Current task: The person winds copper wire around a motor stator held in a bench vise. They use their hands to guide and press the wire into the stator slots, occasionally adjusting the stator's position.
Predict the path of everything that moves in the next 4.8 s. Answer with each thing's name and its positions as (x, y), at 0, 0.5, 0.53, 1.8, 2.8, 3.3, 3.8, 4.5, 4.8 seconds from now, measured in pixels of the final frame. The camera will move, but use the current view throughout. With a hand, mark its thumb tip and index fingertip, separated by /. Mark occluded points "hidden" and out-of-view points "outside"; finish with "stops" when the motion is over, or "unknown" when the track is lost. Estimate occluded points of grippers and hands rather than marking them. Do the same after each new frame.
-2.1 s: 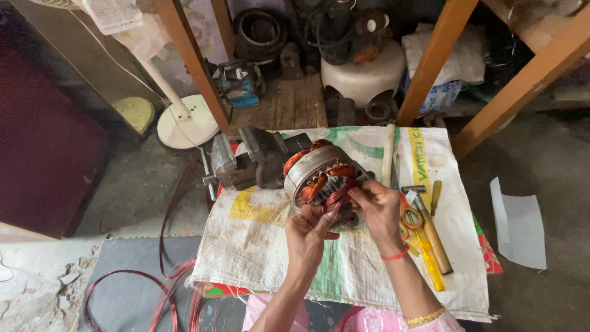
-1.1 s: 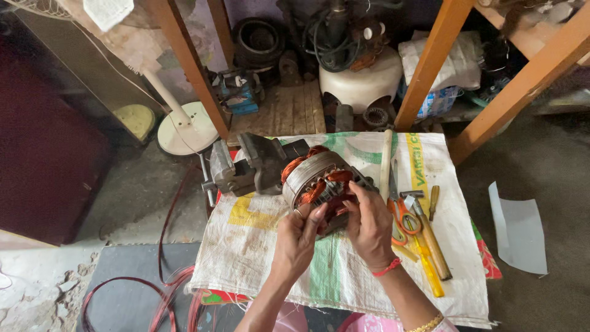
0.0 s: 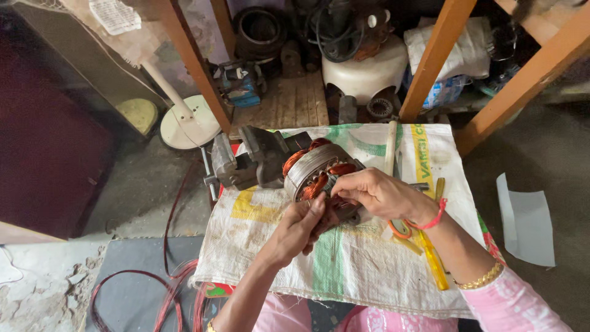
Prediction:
left hand: (319, 199)/(326, 227) (322, 194)/(322, 222) (322, 194)/(322, 222) (328, 208)/(327, 206) (281, 178)/(282, 164) (312, 169)/(322, 163) (322, 170)/(338, 157) (326, 153)/(338, 151) (325, 151)/(336, 149)
right hand: (339, 198)/(333, 195) (364, 179)/(352, 170) (363, 184)/(355, 173) (354, 196)/(351, 186) (350, 196)/(347, 193) (349, 200)/(346, 192) (352, 196)/(348, 187) (349, 202)/(344, 185) (348, 202)/(347, 190)

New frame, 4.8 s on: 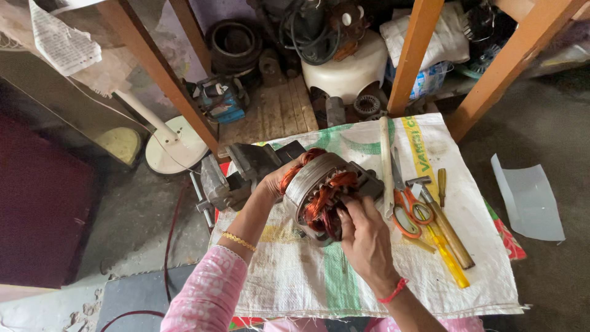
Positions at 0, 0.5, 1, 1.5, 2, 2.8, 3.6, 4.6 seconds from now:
dark red copper wire coil: (331, 218) (339, 199) (339, 202) (337, 197) (334, 206) (333, 214) (329, 213) (327, 216)
left hand: (314, 161)/(326, 157) (313, 161)/(325, 165) (312, 166)/(324, 163) (312, 163)/(323, 159) (309, 166)/(319, 163) (305, 176)/(314, 172) (302, 188)/(304, 184) (299, 180)/(309, 177)
right hand: (344, 213)/(342, 200) (350, 205)/(342, 216) (297, 274)/(322, 229) (304, 245)/(325, 197) (365, 211)/(364, 196) (341, 215)/(343, 202) (336, 213)/(340, 204) (338, 209)/(343, 201)

